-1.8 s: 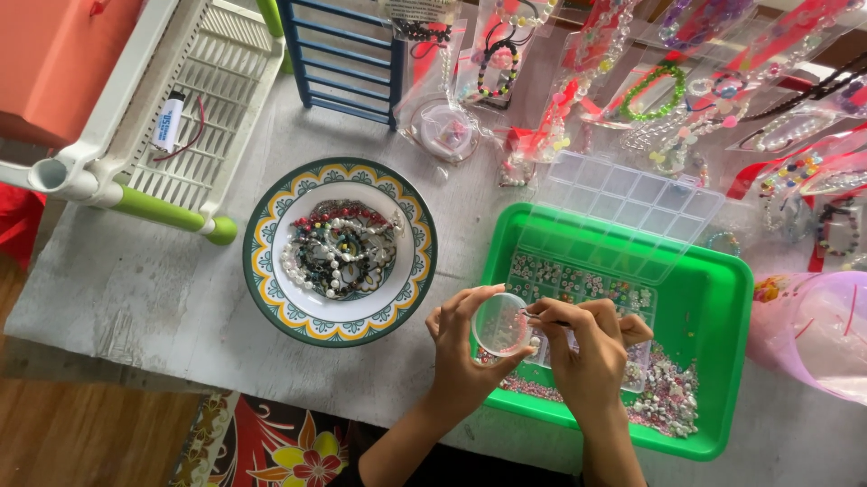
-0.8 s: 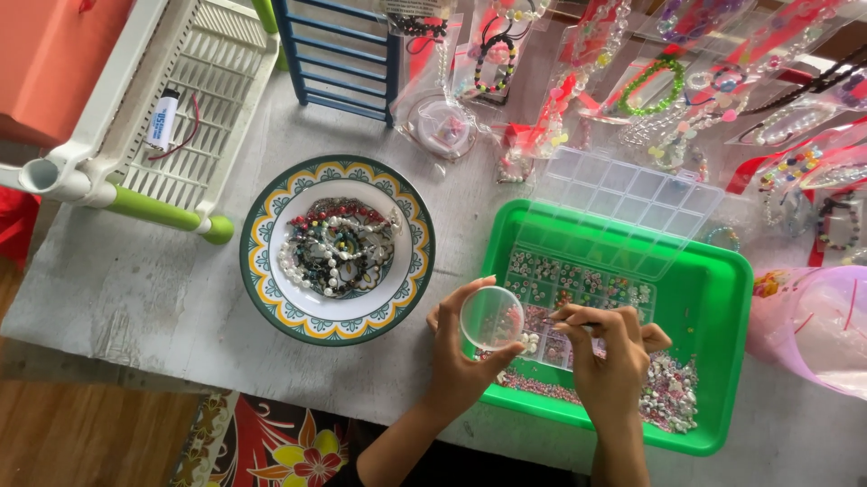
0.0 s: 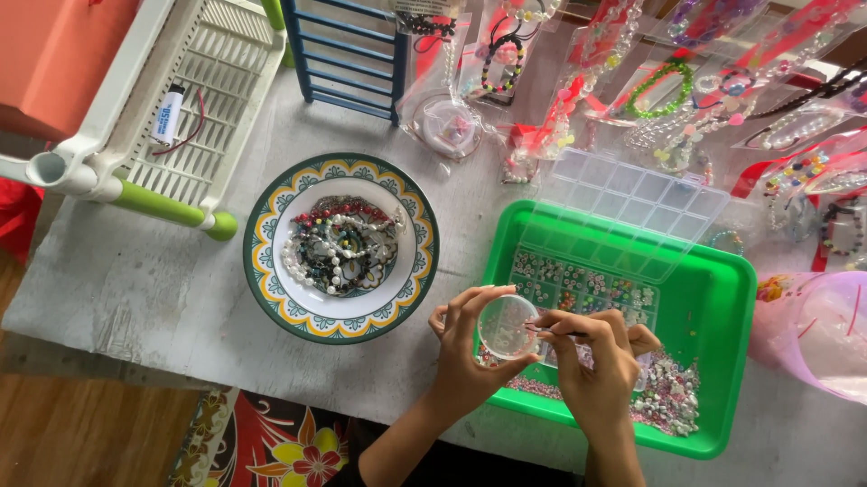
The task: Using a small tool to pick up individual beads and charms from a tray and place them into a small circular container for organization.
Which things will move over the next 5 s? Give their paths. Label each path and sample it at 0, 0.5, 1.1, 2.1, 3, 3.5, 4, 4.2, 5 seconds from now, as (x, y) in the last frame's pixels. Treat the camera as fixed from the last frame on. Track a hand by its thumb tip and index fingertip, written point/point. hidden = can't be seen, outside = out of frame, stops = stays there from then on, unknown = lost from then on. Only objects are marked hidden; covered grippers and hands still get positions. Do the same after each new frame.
small round clear plastic container: (509, 327) (510, 325) (512, 328) (511, 328) (494, 319) stops
thin dark tweezers: (561, 333) (589, 335) (566, 327) (565, 326) (562, 319) (564, 321) (550, 326) stops
left hand: (540, 359)/(508, 298) (538, 356)/(507, 294) (540, 359)/(508, 296) (542, 356)/(509, 297) (528, 343)/(484, 289) stops
right hand: (556, 323)/(558, 327) (576, 328)/(587, 332) (554, 320)/(560, 321) (555, 321)/(562, 324) (551, 314)/(563, 316) (558, 313)/(562, 315) (541, 317)/(543, 319) (538, 319)/(538, 317) (550, 323)/(555, 324)

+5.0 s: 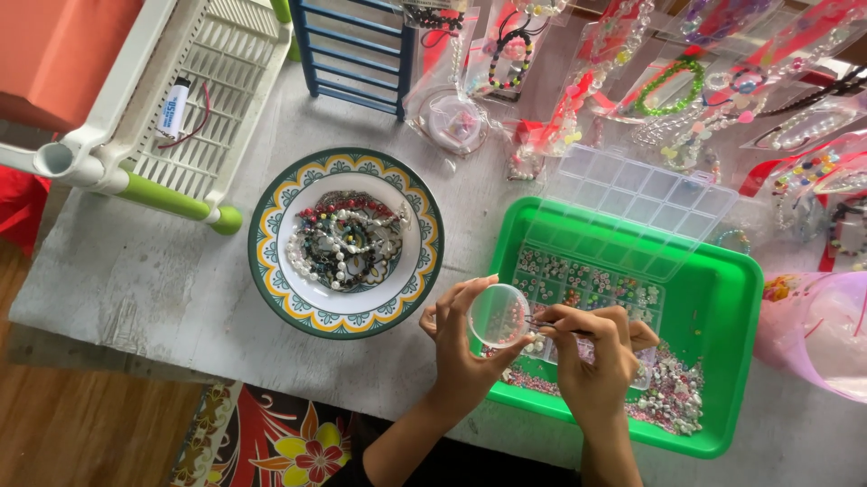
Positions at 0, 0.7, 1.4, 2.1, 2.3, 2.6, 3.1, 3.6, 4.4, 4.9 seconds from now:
small round clear plastic container: (499, 315) (499, 315) (499, 315) (478, 311) (478, 309) (480, 310) (485, 311) (489, 312) (514, 327) (523, 336)
thin dark tweezers: (559, 327) (550, 318) (571, 327) (562, 310) (553, 315) (549, 316) (563, 319) (573, 319) (581, 358) (575, 354)
left hand: (533, 339)/(490, 286) (533, 338)/(492, 288) (532, 341)/(491, 287) (512, 329)/(458, 284) (514, 330)/(461, 284) (516, 330)/(464, 283) (520, 335)/(471, 285) (523, 334)/(475, 283) (545, 360)/(508, 296) (550, 374)/(522, 305)
right hand: (556, 320)/(560, 321) (543, 311)/(535, 311) (570, 324)/(587, 329) (550, 306)/(557, 308) (538, 310)/(543, 309) (533, 311)/(534, 310) (558, 320)/(556, 316) (559, 317)/(567, 317) (578, 359)/(591, 360) (572, 351)/(584, 354)

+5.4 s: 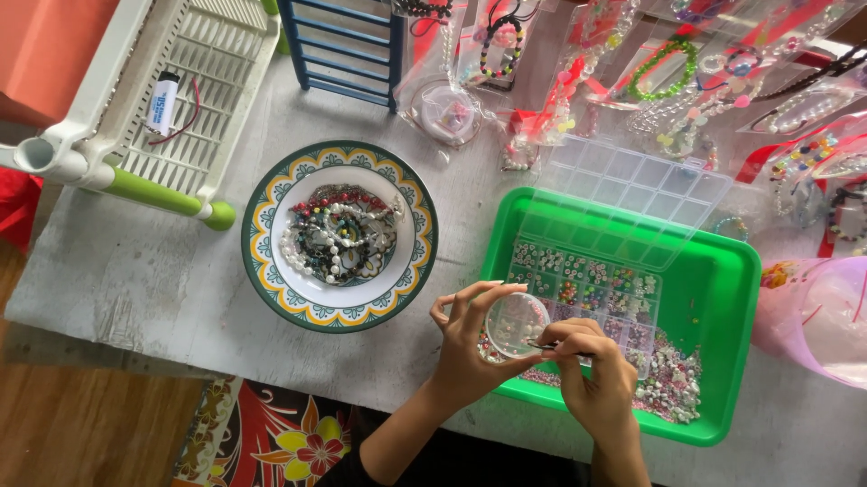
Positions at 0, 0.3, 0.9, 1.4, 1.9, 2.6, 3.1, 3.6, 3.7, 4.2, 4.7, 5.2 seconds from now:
small round clear plastic container: (518, 325) (491, 307) (499, 312) (502, 315) (501, 314) (504, 314) (509, 314) (512, 318) (513, 319) stops
thin dark tweezers: (561, 350) (571, 316) (557, 315) (551, 303) (553, 307) (591, 321) (616, 320) (581, 328) (568, 323) (551, 310) (594, 323) (563, 308)
left hand: (548, 361)/(516, 294) (524, 331)/(480, 277) (532, 335)/(494, 283) (535, 340)/(495, 283) (536, 342)/(496, 283) (535, 340)/(498, 281) (537, 343)/(498, 285) (540, 350)/(498, 288) (539, 350)/(499, 288) (542, 352)/(498, 290) (540, 350)/(499, 290) (546, 356)/(503, 292)
right hand: (559, 347)/(562, 350) (563, 312)/(574, 312) (549, 314)/(555, 313) (537, 296)/(543, 301) (543, 302)/(551, 305) (579, 314)/(599, 320) (603, 315)/(628, 323) (579, 320)/(591, 324) (571, 314)/(576, 318) (546, 300)/(550, 304) (580, 314)/(590, 318) (552, 299)/(559, 300)

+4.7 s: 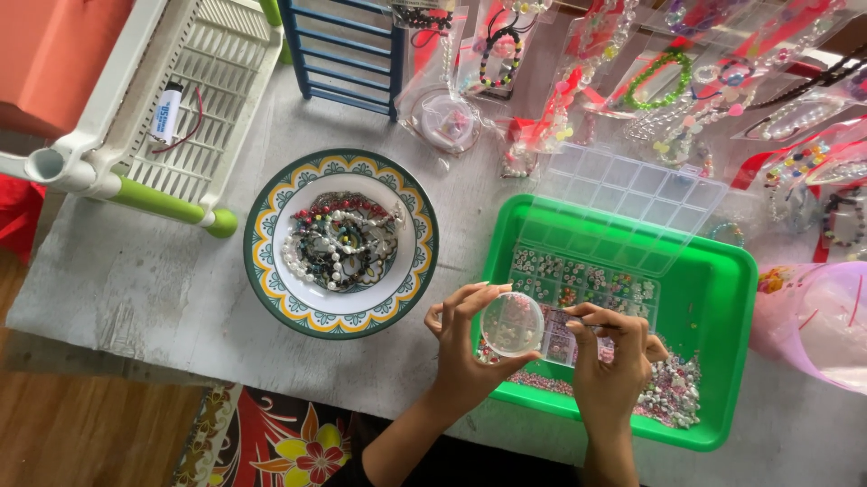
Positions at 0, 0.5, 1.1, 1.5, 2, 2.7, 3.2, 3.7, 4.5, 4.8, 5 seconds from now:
small round clear plastic container: (512, 325) (516, 327) (514, 327) (516, 328) (514, 331) (515, 329) (515, 330) (561, 361) (605, 362) stops
thin dark tweezers: (591, 326) (560, 312) (580, 322) (600, 338) (569, 325) (589, 348) (564, 330) (664, 411) (663, 380) (655, 372) (681, 384)
left hand: (538, 354)/(497, 294) (544, 359)/(501, 296) (542, 359)/(500, 297) (543, 361)/(503, 300) (543, 364)/(500, 301) (542, 362)/(501, 300) (544, 364)/(501, 301) (590, 404)/(550, 327) (627, 407)/(604, 333) stops
right hand: (577, 318)/(587, 321) (549, 303)/(556, 304) (572, 310)/(577, 319) (582, 330)/(599, 335) (559, 318)/(564, 319) (575, 338)/(592, 344) (554, 322)/(563, 322) (656, 392)/(681, 419) (652, 369)/(668, 380) (642, 360)/(656, 372) (671, 372)/(690, 385)

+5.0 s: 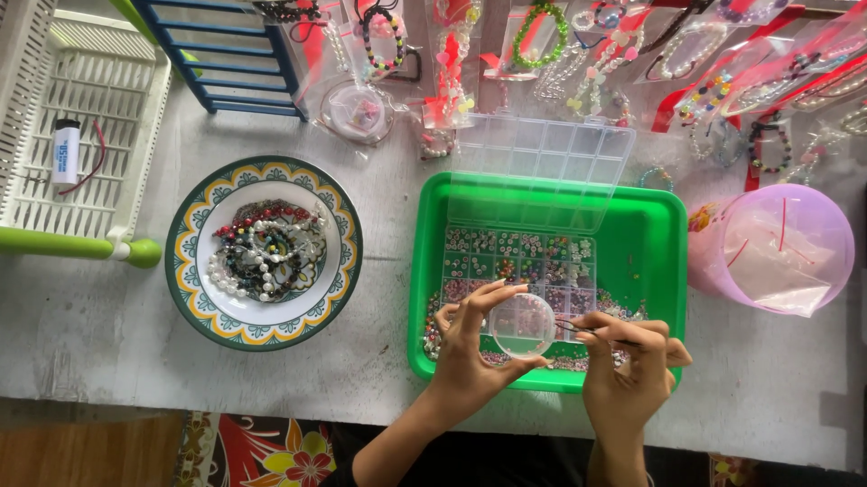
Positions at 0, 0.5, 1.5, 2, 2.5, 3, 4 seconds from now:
small round clear plastic container: (523, 325) (526, 328) (523, 331) (521, 328) (520, 332) (521, 331) (490, 315)
thin dark tweezers: (596, 334) (594, 335) (563, 345) (601, 340) (541, 337) (602, 341) (532, 332)
left hand: (547, 367)/(515, 296) (548, 368)/(518, 298) (546, 368)/(518, 302) (545, 371)/(514, 298) (543, 366)/(515, 302) (545, 373)/(511, 303) (522, 350)/(478, 287)
right hand: (586, 324)/(604, 334) (584, 329)/(606, 337) (550, 341)/(563, 345) (592, 332)/(605, 339) (532, 335)/(542, 331) (595, 333)/(610, 342) (526, 324)/(527, 331)

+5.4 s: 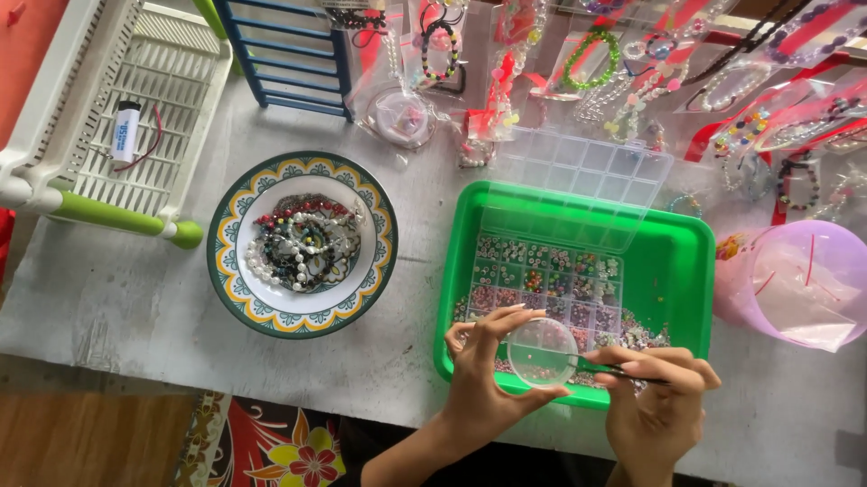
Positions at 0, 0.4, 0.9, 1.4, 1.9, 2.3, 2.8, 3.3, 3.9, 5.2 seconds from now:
small round clear plastic container: (542, 352) (545, 352) (468, 322) (493, 337) (500, 340) (497, 339) (495, 337) (497, 339) (542, 342) (548, 339)
thin dark tweezers: (616, 372) (585, 381) (563, 323) (561, 337) (548, 328) (543, 328) (546, 348) (549, 363) (619, 377) (612, 364)
left hand: (570, 394)/(530, 320) (575, 390)/(535, 320) (500, 355)/(451, 295) (523, 373)/(476, 306) (531, 375)/(485, 311) (528, 375)/(480, 309) (526, 373)/(479, 309) (526, 370)/(481, 314) (570, 378)/(531, 316) (574, 371)/(540, 313)
right hand: (609, 361)/(633, 373) (582, 369)/(593, 376) (548, 320)/(567, 320) (553, 330)/(565, 334) (547, 314)/(547, 320) (541, 318)/(543, 322) (542, 337)/(541, 337) (544, 352)/(543, 357) (623, 359)/(612, 380) (609, 355)/(607, 367)

